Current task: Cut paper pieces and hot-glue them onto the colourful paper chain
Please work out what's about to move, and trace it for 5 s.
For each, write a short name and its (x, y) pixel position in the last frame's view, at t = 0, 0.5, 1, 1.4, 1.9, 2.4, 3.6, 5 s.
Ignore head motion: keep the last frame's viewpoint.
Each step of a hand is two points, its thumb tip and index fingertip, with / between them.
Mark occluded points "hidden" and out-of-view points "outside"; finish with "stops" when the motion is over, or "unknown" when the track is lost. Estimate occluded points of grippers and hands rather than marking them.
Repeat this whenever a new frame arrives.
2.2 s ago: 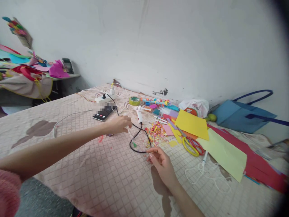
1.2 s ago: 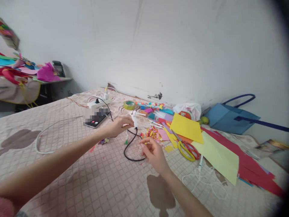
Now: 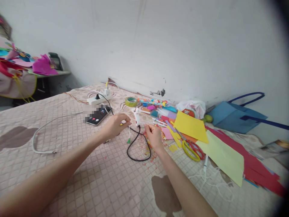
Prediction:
left hand: (131, 123)/(131, 124) (131, 129)/(131, 124) (129, 121)/(131, 115) (140, 135)/(139, 134) (149, 164)/(149, 163) (153, 165)/(144, 169) (158, 170)/(160, 171) (159, 183)/(169, 180)
right hand: (144, 124)/(145, 132) (132, 132)/(135, 137) (139, 127)/(139, 123) (150, 122)/(149, 131) (137, 132)/(134, 130) (161, 148)/(163, 156) (178, 154)/(178, 162) (174, 157)/(172, 153)

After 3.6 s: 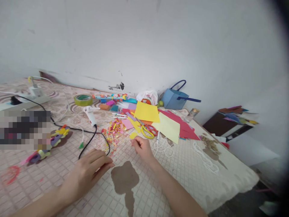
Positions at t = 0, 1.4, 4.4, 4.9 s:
left hand: (110, 164)/(112, 163) (110, 175)/(119, 168) unknown
right hand: (131, 141)/(133, 147) (129, 144)/(128, 142) (154, 103)/(155, 102) (172, 80)/(173, 82)

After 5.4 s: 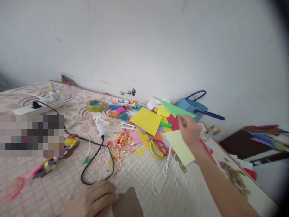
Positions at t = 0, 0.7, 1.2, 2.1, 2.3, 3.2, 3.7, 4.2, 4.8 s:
green paper sheet: (174, 109) (150, 152) (147, 159) (141, 168) (139, 160) (128, 189) (124, 190) (124, 179) (125, 178)
thin white string: (168, 176) (168, 176) hidden hidden (171, 175) (179, 170) (178, 183) stops
right hand: (180, 119)/(179, 116) (144, 169)/(145, 173) (170, 164)/(167, 163) (166, 161)/(165, 161) (174, 160)/(173, 156) (179, 157)/(178, 155) (148, 206)/(145, 192) (146, 207)/(146, 211) (144, 202)/(147, 209)

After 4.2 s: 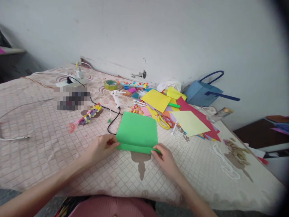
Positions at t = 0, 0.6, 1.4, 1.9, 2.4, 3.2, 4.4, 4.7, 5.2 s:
left hand: (119, 144)/(116, 147) (116, 144)/(116, 142) (117, 144)/(118, 139) (117, 144)/(118, 137) (118, 145)/(118, 138) (115, 145)/(121, 136) (119, 155)/(134, 152) (118, 155)/(132, 152) (101, 154)/(116, 147)
right hand: (153, 151)/(153, 154) (152, 150)/(154, 154) (157, 153)/(156, 153) (160, 155)/(157, 150) (160, 156)/(158, 149) (160, 156)/(159, 148) (131, 173)/(132, 152) (141, 173)/(143, 152) (155, 172)/(156, 155)

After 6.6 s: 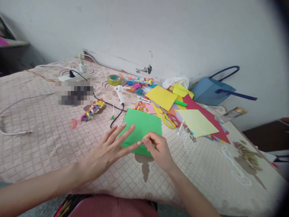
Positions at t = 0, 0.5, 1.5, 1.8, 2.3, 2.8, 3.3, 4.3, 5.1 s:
scissors with yellow and red handles: (167, 118) (167, 115) (178, 112) (174, 115) (170, 120) (180, 142) (187, 169) (187, 174) (187, 176)
right hand: (145, 137)/(146, 147) (167, 117)/(169, 115) (172, 120)/(175, 117) (168, 120)/(169, 117) (164, 124)/(167, 122) (173, 146)/(175, 139) (186, 173)/(185, 163) (188, 181)/(187, 170) (188, 181)/(189, 173)

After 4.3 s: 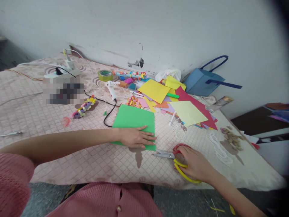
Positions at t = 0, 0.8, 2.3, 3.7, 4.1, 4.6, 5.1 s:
scissors with yellow and red handles: (176, 159) (176, 160) (173, 160) (170, 159) (169, 160) (172, 162) (174, 162)
right hand: (178, 164)/(176, 155) (177, 164)/(179, 158) (173, 164)/(175, 156) (171, 164)/(173, 157) (170, 163)/(171, 157) (173, 167)/(175, 160) (175, 167)/(177, 161)

